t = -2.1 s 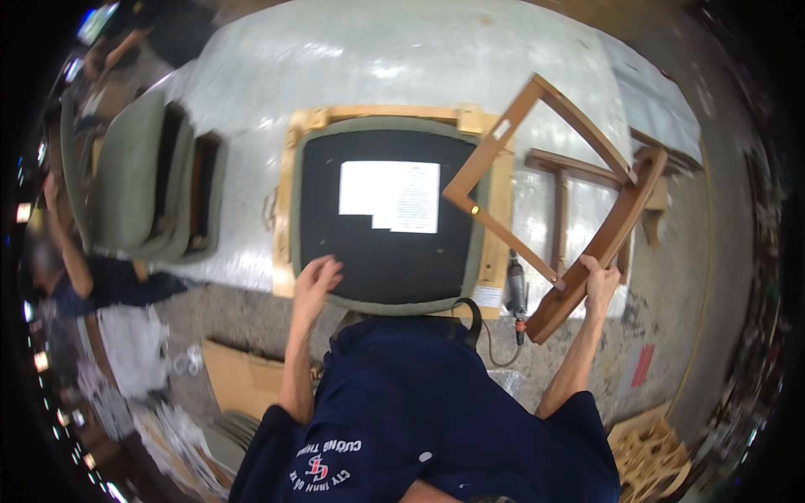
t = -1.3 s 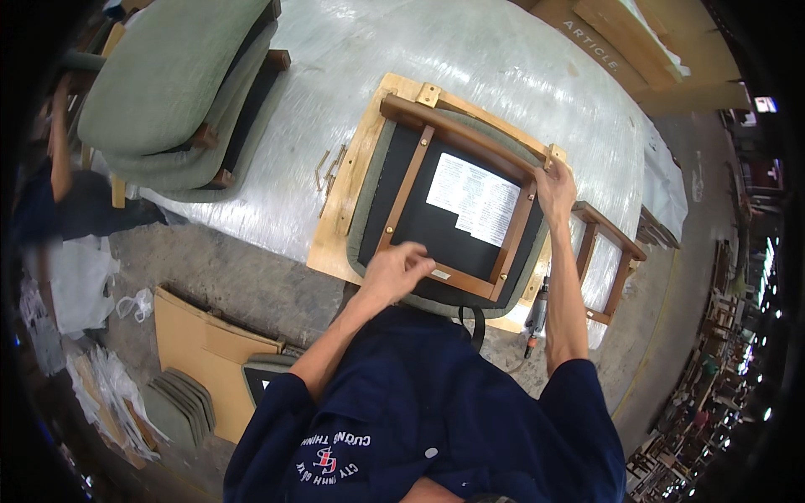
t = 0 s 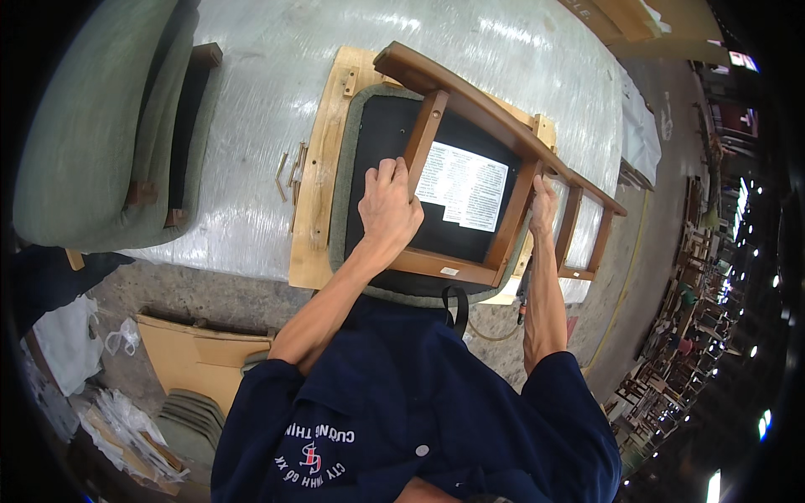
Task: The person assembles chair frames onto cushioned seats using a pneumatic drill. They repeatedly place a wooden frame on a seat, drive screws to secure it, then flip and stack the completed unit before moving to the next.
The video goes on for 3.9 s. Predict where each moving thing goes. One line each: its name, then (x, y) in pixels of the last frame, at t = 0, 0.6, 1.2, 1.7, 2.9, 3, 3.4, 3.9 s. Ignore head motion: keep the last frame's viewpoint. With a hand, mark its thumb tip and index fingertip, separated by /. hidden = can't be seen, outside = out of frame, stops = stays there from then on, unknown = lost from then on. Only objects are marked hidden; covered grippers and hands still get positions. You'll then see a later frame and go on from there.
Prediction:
brown wooden chair frame: (465, 170) (460, 174) (458, 176) (452, 185) (464, 172) (458, 170) (452, 172) (455, 177)
pneumatic drill with hose: (523, 292) (523, 292) (523, 292) hidden (579, 252) (577, 242) (582, 244) (588, 246)
left hand: (408, 197)/(397, 161) (404, 201)/(391, 169) (397, 199)/(385, 170) (396, 194)/(382, 171) (422, 267)/(421, 251) (420, 268)/(424, 247) (422, 262)/(426, 242) (414, 266)/(421, 251)
right hand: (537, 175)/(526, 177) (534, 169)/(525, 175) (528, 169)/(523, 180) (519, 171)/(520, 172) (589, 256)/(596, 254) (574, 243)/(593, 239) (546, 212)/(564, 202) (578, 233)/(582, 226)

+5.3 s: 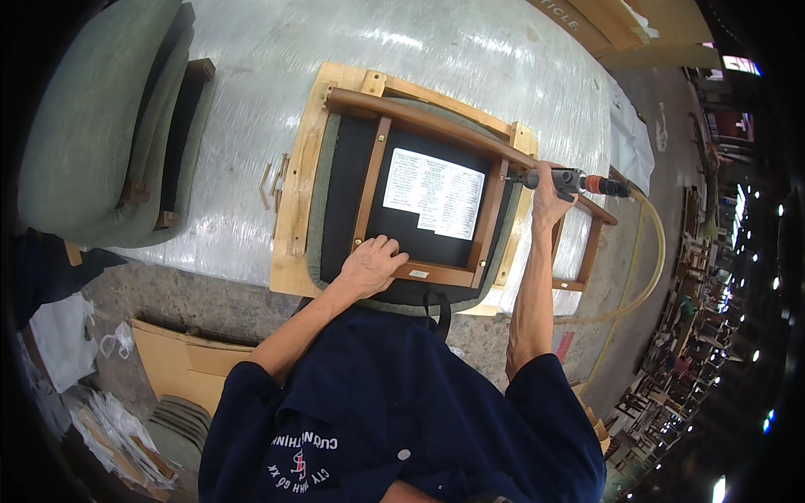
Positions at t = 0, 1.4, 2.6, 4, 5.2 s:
brown wooden chair frame: (435, 191) (427, 179) stops
pneumatic drill with hose: (569, 182) (472, 121) (446, 112) (426, 256) (447, 294)
left hand: (391, 277)/(404, 258) (400, 267)/(403, 262) (404, 264)/(406, 259) (408, 262)/(419, 248) (405, 267)/(410, 255)
right hand: (543, 164)/(545, 163) (421, 109)/(433, 103) (395, 104)/(407, 96) (376, 235)/(381, 228) (397, 257)/(403, 248)

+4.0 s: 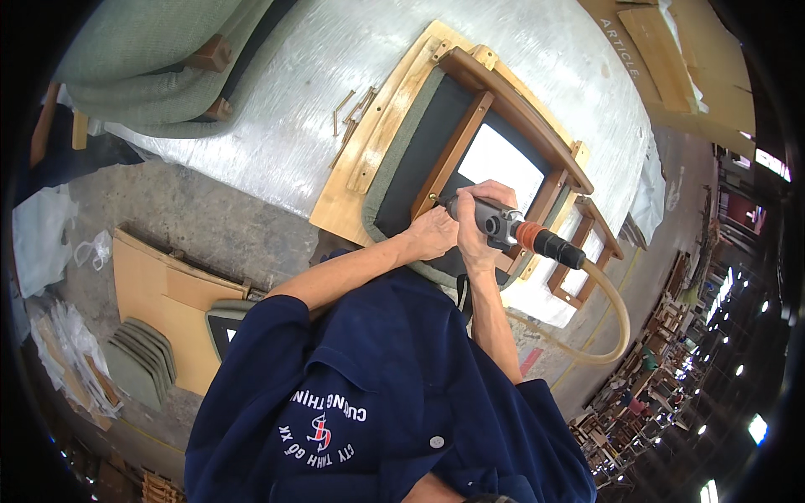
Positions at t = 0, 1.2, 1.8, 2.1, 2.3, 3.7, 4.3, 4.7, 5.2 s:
brown wooden chair frame: (503, 157) (500, 159) (494, 173) (494, 173) (493, 173) (500, 166) stops
pneumatic drill with hose: (509, 229) (528, 269) (572, 301) (571, 301) (570, 303) (547, 261) (497, 233) (484, 229) (496, 248)
left hand: (457, 233)/(472, 222) (451, 237)/(458, 227) (436, 233)/(451, 224) (438, 230)/(450, 225) (434, 233)/(453, 223) (441, 233)/(451, 225) (459, 232)/(475, 220) (458, 230)/(476, 214) (464, 236)/(471, 222)
right hand: (465, 195)/(475, 190) (488, 221)/(501, 214) (560, 270)/(567, 271) (558, 271)/(565, 272) (557, 273)/(563, 273) (516, 227)/(532, 222) (455, 199)/(462, 194) (448, 196)/(454, 196) (453, 205)/(466, 197)

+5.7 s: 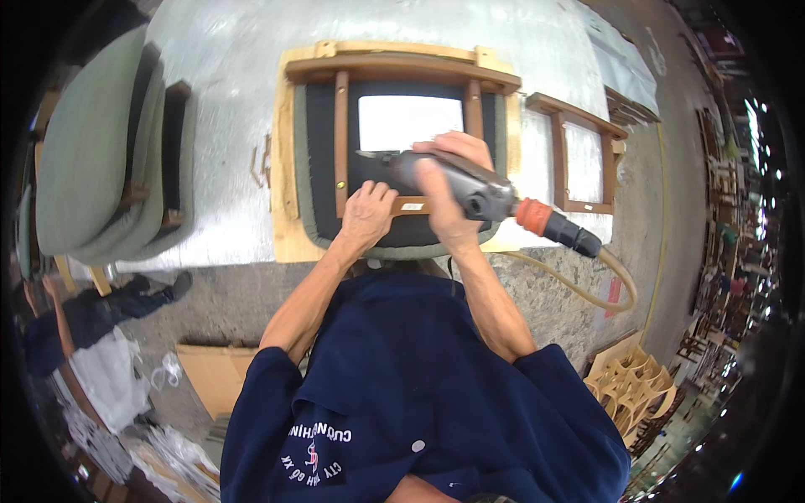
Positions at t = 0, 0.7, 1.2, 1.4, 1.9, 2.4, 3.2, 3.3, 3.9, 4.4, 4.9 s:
brown wooden chair frame: (406, 132) (393, 130) (400, 126) (411, 148) (341, 90) (232, 74) (77, 95) (73, 114) (69, 108) (73, 92) hidden
green seat cushion with black underside: (398, 157) (398, 157) (411, 175) (454, 221) (412, 118) (428, 107) (88, 145) (86, 157) (92, 132) (88, 131) hidden
pneumatic drill with hose: (484, 195) (538, 213) stops
left hand: (392, 208)/(392, 195) (389, 217)/(385, 188) (414, 215)/(398, 191) (443, 226)/(417, 194) (244, 177)/(261, 161) (272, 185)/(298, 171) (29, 298)/(31, 249) (36, 303)/(38, 256) (37, 246)/(50, 243) (353, 377)/(362, 382) (298, 366)/(310, 357)
right hand: (426, 168)/(438, 150) (551, 194)/(529, 189) (532, 190)/(530, 176) (622, 219)/(601, 180) (602, 75)/(578, 55) (577, 83)/(544, 66) (126, 120)/(146, 40) (114, 157)/(123, 80) (116, 228)/(83, 192) (297, 286)/(298, 271) (225, 283)/(232, 275)

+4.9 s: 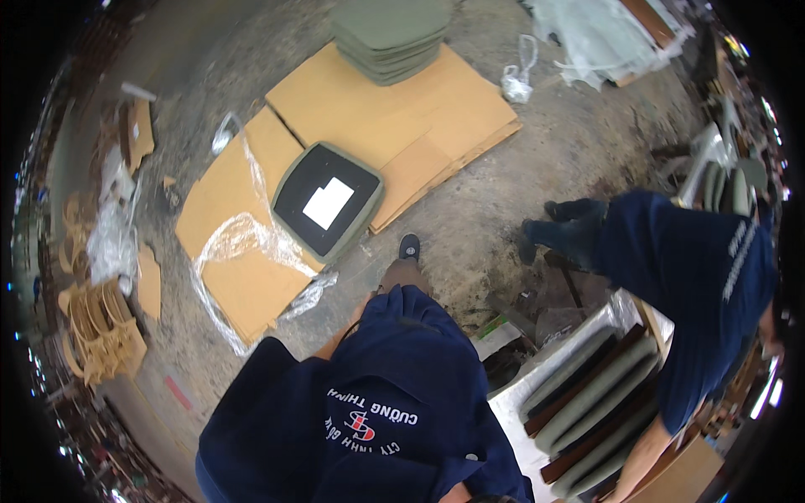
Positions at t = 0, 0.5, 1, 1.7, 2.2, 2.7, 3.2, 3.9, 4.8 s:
green seat cushion with black underside: (327, 201) (327, 201) (327, 201) (336, 203) (313, 176) (391, 87) (594, 374) (410, 400) (401, 411)
left hand: (371, 301)/(365, 300) (345, 328)/(340, 336) (384, 330)/(379, 341) (410, 336)/(411, 349) (400, 338)/(398, 347) (316, 312)/(314, 315) (500, 169)/(528, 192) (394, 374)/(389, 365) (408, 392)/(423, 373)
right hand: (478, 357)/(474, 359) (505, 295)/(501, 301) (521, 246)/(518, 255) (381, 182)/(389, 176) (334, 170)/(349, 176) (398, 128)/(417, 125) outside (398, 473)/(403, 489) (306, 440)/(313, 430)

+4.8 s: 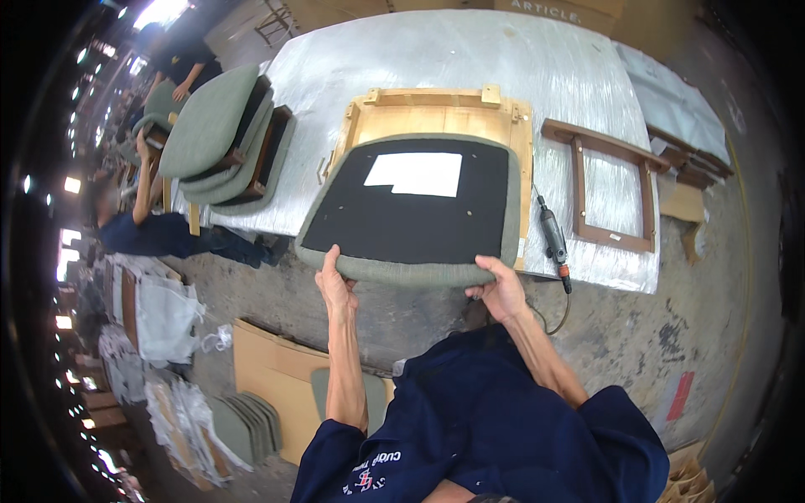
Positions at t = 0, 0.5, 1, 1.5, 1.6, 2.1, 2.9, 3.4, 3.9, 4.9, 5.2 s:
green seat cushion with black underside: (413, 207) (421, 178) (416, 178) (415, 181) (409, 187) stops
brown wooden chair frame: (610, 186) (610, 186) (610, 186) (610, 186) (610, 186) (603, 193) (561, 132) (361, 130) (375, 160) (395, 162) (391, 149)
left hand: (331, 244)/(338, 239) (361, 246)/(362, 266) (368, 218)/(371, 230) (372, 240)/(375, 256) (371, 246)/(377, 261) (376, 269)/(377, 279) (443, 151)/(475, 181) (350, 169)/(346, 159) (351, 184)/(352, 167) (354, 184)/(358, 170) (353, 172)/(351, 152)
right hand: (482, 257)/(472, 258) (472, 272)/(474, 285) (480, 213)/(495, 196) (500, 208)/(528, 194) (560, 206)/(586, 213) (610, 241)/(610, 249) (603, 182)/(604, 182) (520, 167)/(507, 144) (436, 156)/(470, 146) (474, 144)/(488, 155) (474, 135)/(472, 145)

